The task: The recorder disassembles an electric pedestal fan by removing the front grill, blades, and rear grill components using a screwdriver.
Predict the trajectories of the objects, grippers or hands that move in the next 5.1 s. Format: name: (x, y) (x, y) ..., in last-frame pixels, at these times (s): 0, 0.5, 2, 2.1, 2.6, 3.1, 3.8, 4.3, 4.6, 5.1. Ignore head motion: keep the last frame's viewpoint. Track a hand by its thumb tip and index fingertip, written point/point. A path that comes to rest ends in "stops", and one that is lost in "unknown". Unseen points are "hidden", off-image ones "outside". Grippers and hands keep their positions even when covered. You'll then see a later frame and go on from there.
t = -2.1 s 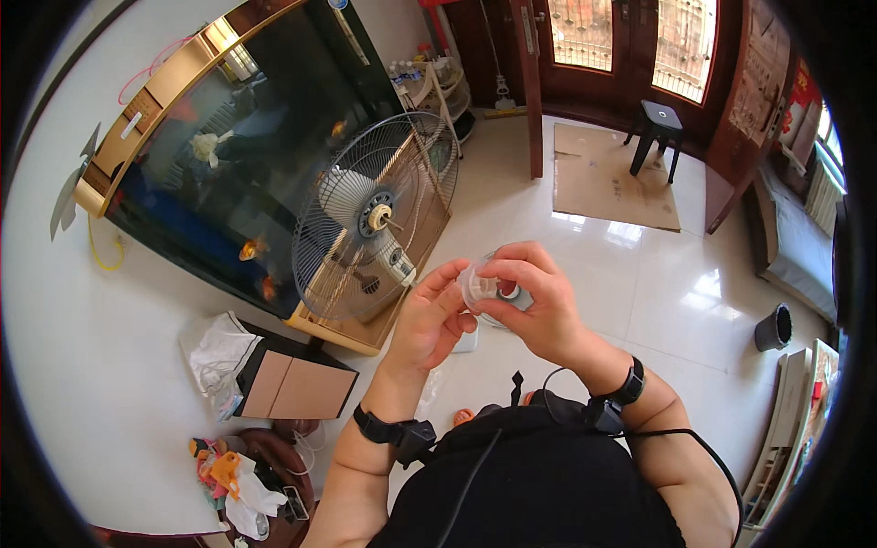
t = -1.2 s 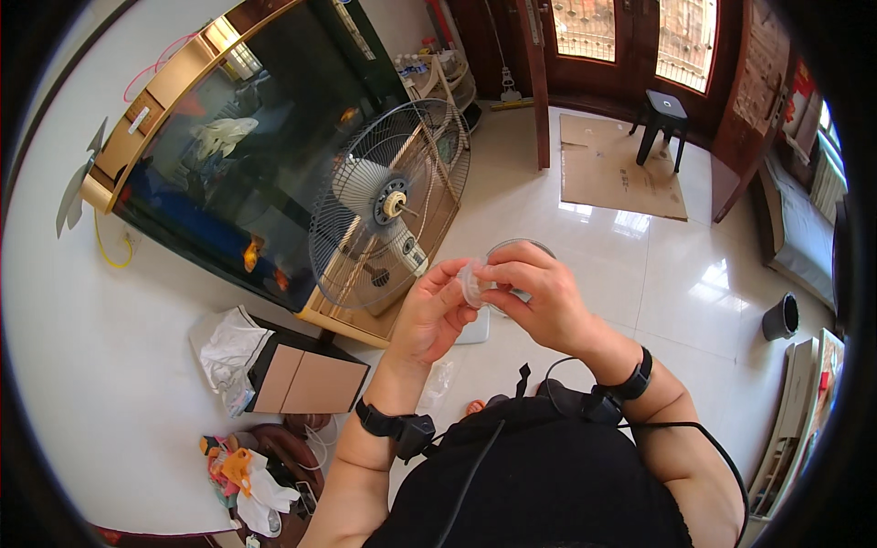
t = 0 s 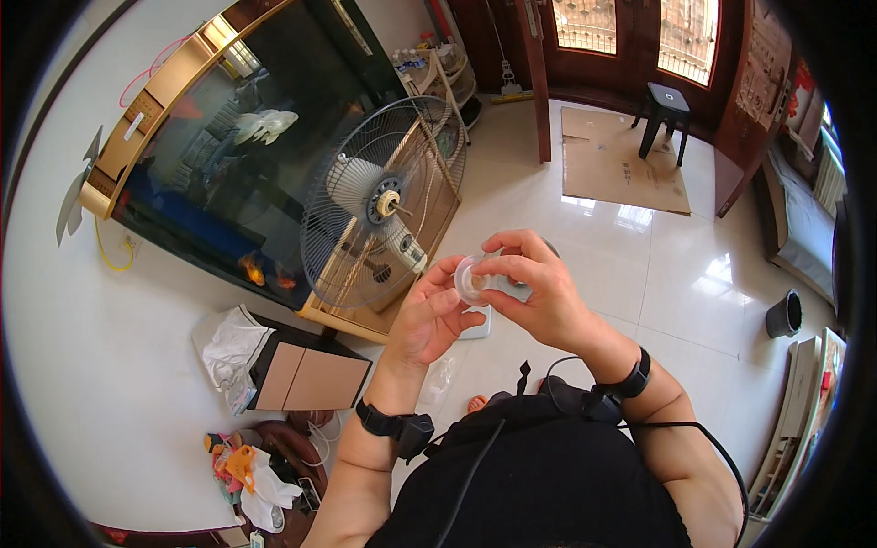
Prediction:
clear round plastic cap: (471, 279) (495, 275) (490, 262) (488, 255) (470, 199) (449, 177) (423, 266) (414, 247) (409, 249) (406, 254)
small white plastic ring nut: (480, 279) (502, 274) (496, 259) (494, 252) (473, 198) (452, 175) (419, 263) (410, 243) (406, 246) (404, 250)
left hand: (451, 290)/(466, 259) (481, 283)/(487, 256) (478, 277)/(479, 246) (476, 275)/(475, 242) (462, 212)/(458, 193) (443, 191)/(438, 181) (427, 272)/(414, 273) (414, 250)/(405, 253) (410, 251)/(402, 257) (406, 257)/(398, 263)
right hand: (489, 297)/(481, 269) (514, 286)/(502, 265) (506, 273)/(501, 251) (505, 267)/(499, 245) (485, 206)/(476, 185) (466, 176)/(449, 160) (424, 116)/(402, 98) (428, 128)/(401, 114) (432, 130)/(405, 118) (437, 133)/(410, 122)

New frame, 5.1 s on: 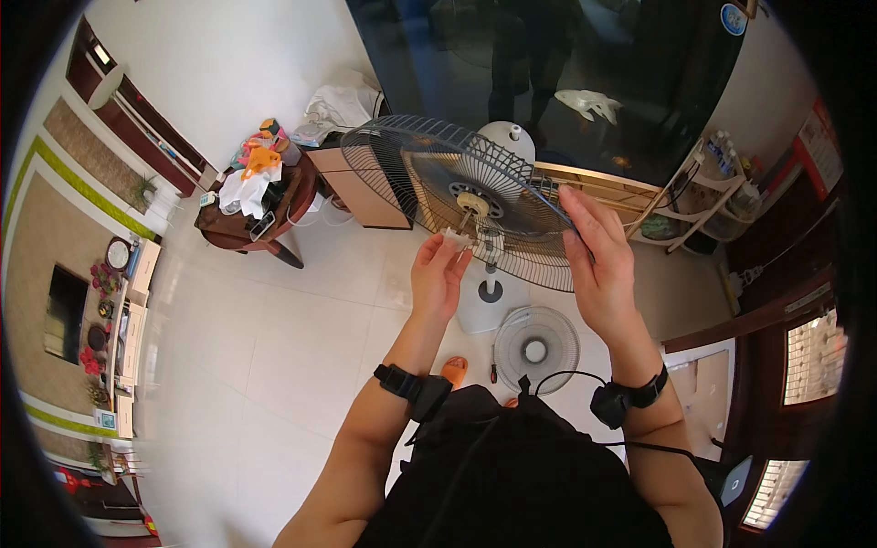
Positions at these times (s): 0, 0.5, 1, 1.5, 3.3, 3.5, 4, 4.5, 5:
right hand: (570, 236)/(564, 194) (563, 253)/(558, 209) unknown

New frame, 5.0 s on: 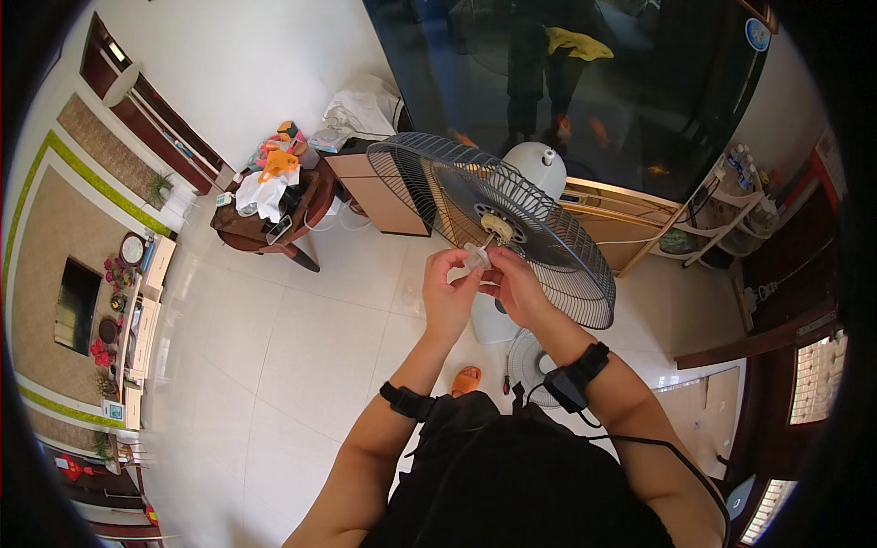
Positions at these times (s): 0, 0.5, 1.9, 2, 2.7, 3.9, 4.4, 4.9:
clear round plastic cap: (474, 258) (473, 258) (474, 259) (476, 259) (460, 273) (446, 262) (385, 249) (280, 65)
small white plastic ring nut: (481, 253) (480, 254) (483, 255) (484, 254) (490, 250) (479, 287) (478, 289) (446, 266)
left hand: (478, 272)/(468, 254) (473, 269)/(462, 252) (481, 272)/(472, 253) (481, 272)/(473, 253) (463, 284)/(456, 264) (428, 255)/(446, 244) (379, 231)/(394, 230) (290, 48)/(301, 41)
right hand: (490, 255)/(485, 254) (489, 256)/(484, 253) (492, 254)/(483, 256) (493, 253)/(482, 257) (500, 249)/(493, 251) (487, 287)/(478, 273) (476, 287)/(471, 273) (446, 258)/(438, 252)

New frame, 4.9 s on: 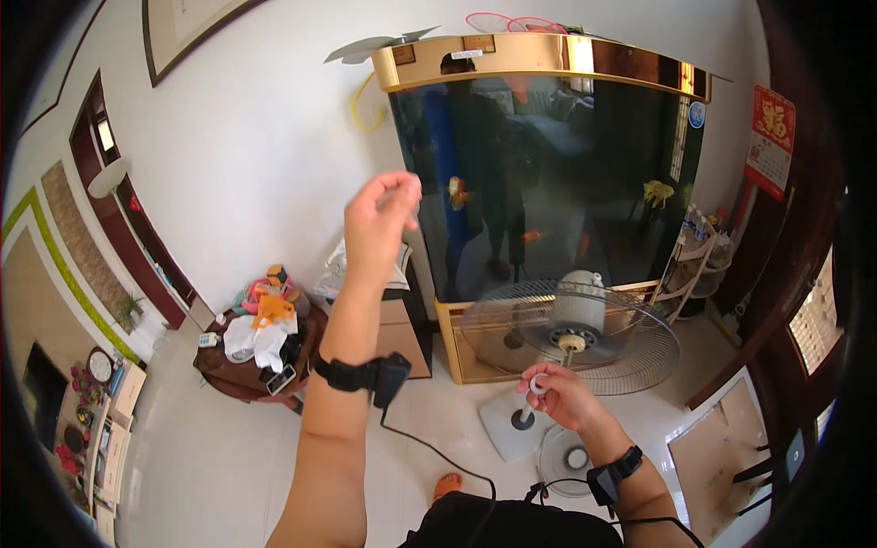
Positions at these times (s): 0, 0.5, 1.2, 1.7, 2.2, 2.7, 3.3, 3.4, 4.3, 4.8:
grey five-blade fan propeller: (388, 44) (388, 44) (397, 35) (342, 80) (471, 337) (477, 407) (510, 447) (533, 447) (595, 441) (595, 457)
small white plastic ring nut: (539, 384) (446, 351) (476, 354) (501, 370) hidden hidden hidden hidden hidden hidden
left hand: (413, 187)/(415, 182) (342, 64)/(329, 50) (345, 53)/(344, 53) (250, 190)/(249, 173) (320, 430)/(315, 423) (482, 450)/(441, 391) (519, 457)/(479, 418) (538, 457)/(496, 420) (564, 456)/(561, 417) (581, 454)/(583, 418)
right hand: (538, 378)/(529, 375) (443, 348)/(433, 350) (473, 350)/(462, 350) (511, 354)/(485, 368) (535, 341)/(490, 334) (494, 449)/(492, 427) (557, 455)/(546, 423) (570, 454)/(559, 428) (626, 446)/(626, 432) (628, 470)/(628, 458)

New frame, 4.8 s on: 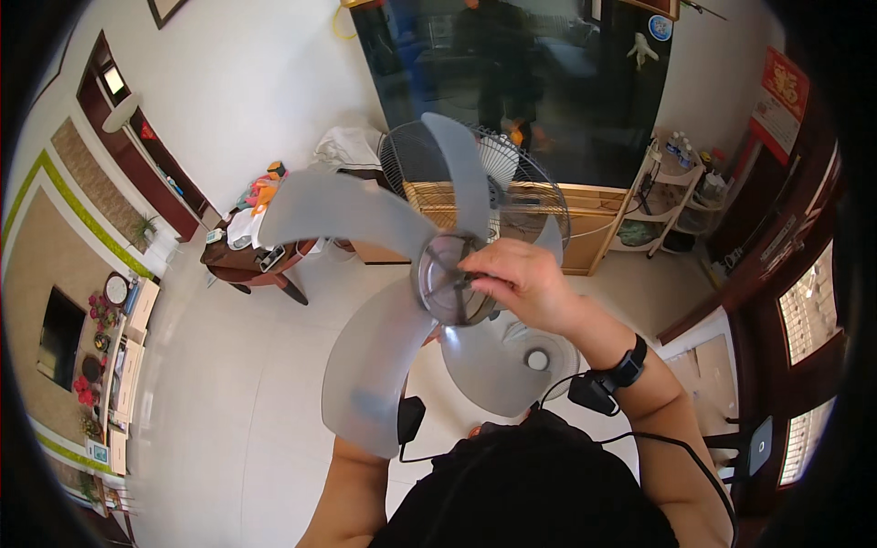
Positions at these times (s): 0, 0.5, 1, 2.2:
grey five-blade fan propeller: (456, 278) (443, 303) (450, 284) (453, 247)
left hand: (441, 269)/(457, 246) (453, 288)/(450, 274) (468, 293)/(418, 259) (431, 242)/(431, 230)
right hand: (474, 288)/(465, 267) (467, 306)/(452, 287) (561, 225)/(562, 192) (557, 236)/(553, 203)

